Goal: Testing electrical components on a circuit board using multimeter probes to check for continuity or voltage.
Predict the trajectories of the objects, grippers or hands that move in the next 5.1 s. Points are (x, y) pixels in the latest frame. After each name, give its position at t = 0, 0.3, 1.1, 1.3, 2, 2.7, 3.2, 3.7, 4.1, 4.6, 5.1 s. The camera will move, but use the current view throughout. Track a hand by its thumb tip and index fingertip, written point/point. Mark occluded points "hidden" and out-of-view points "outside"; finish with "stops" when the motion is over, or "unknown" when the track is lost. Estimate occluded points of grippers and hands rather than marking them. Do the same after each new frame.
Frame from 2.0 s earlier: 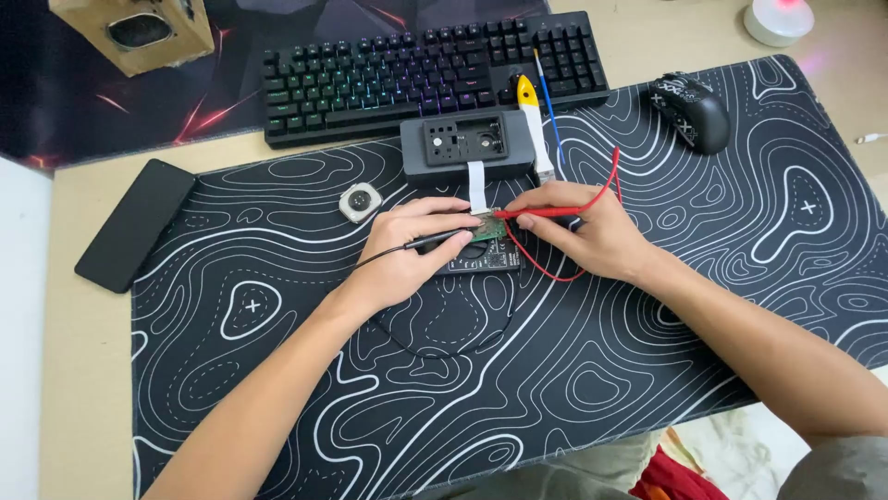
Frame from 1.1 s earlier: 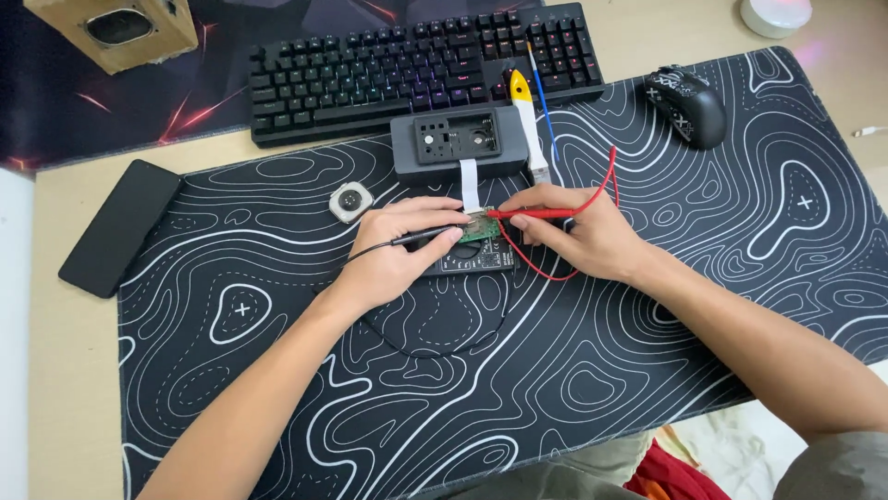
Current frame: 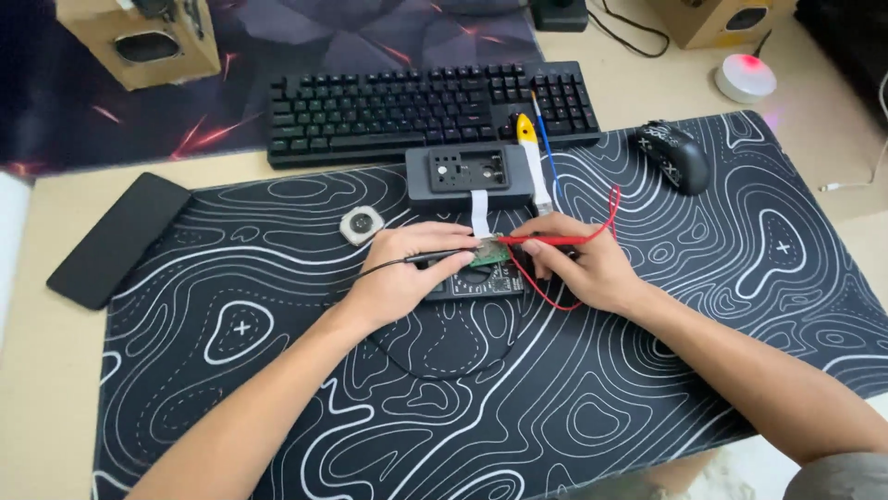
red multimeter probe: (547, 240) (547, 243) (550, 241) (541, 246) (536, 243) (533, 245) (538, 245) (528, 248) (528, 247) (537, 244) (540, 242)

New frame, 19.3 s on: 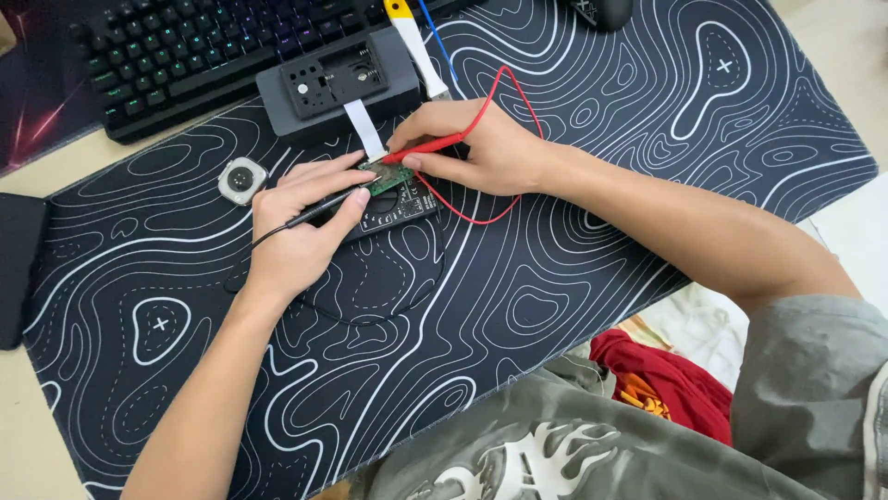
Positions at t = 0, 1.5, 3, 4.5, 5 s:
red multimeter probe: (426, 147) (425, 146) (429, 149) (474, 113) outside
right hand: (401, 157)/(383, 147) (406, 161)/(389, 148) (406, 162)/(390, 149) (443, 138)/(428, 158) (613, 5)/(620, 46)

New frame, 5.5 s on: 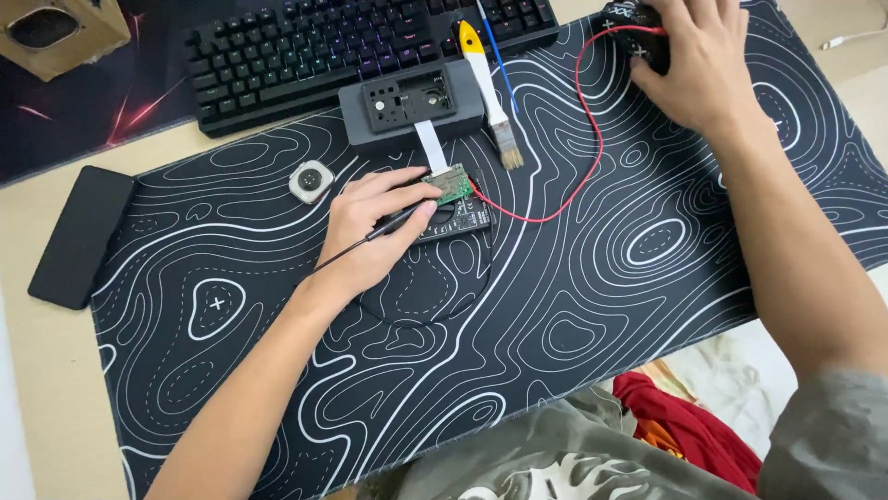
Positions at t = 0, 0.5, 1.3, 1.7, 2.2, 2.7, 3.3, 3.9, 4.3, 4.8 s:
red multimeter probe: (669, 32) (690, 22) (687, 24) (686, 24) (681, 29) (672, 33) (677, 27) (675, 26) (672, 25) (667, 26)
black computer mouse: (645, 39) (669, 29) (669, 31) (675, 29) (679, 27) (674, 26) (678, 29) (674, 29) (670, 29) (663, 31)
right hand: (639, 61)/outside (655, 57)/(677, 7) (653, 54)/(673, 3) (651, 56)/outside (653, 52)/(660, 3) (642, 52)/(646, 1) (654, 52)/outside (653, 49)/outside (651, 51)/outside (643, 53)/outside

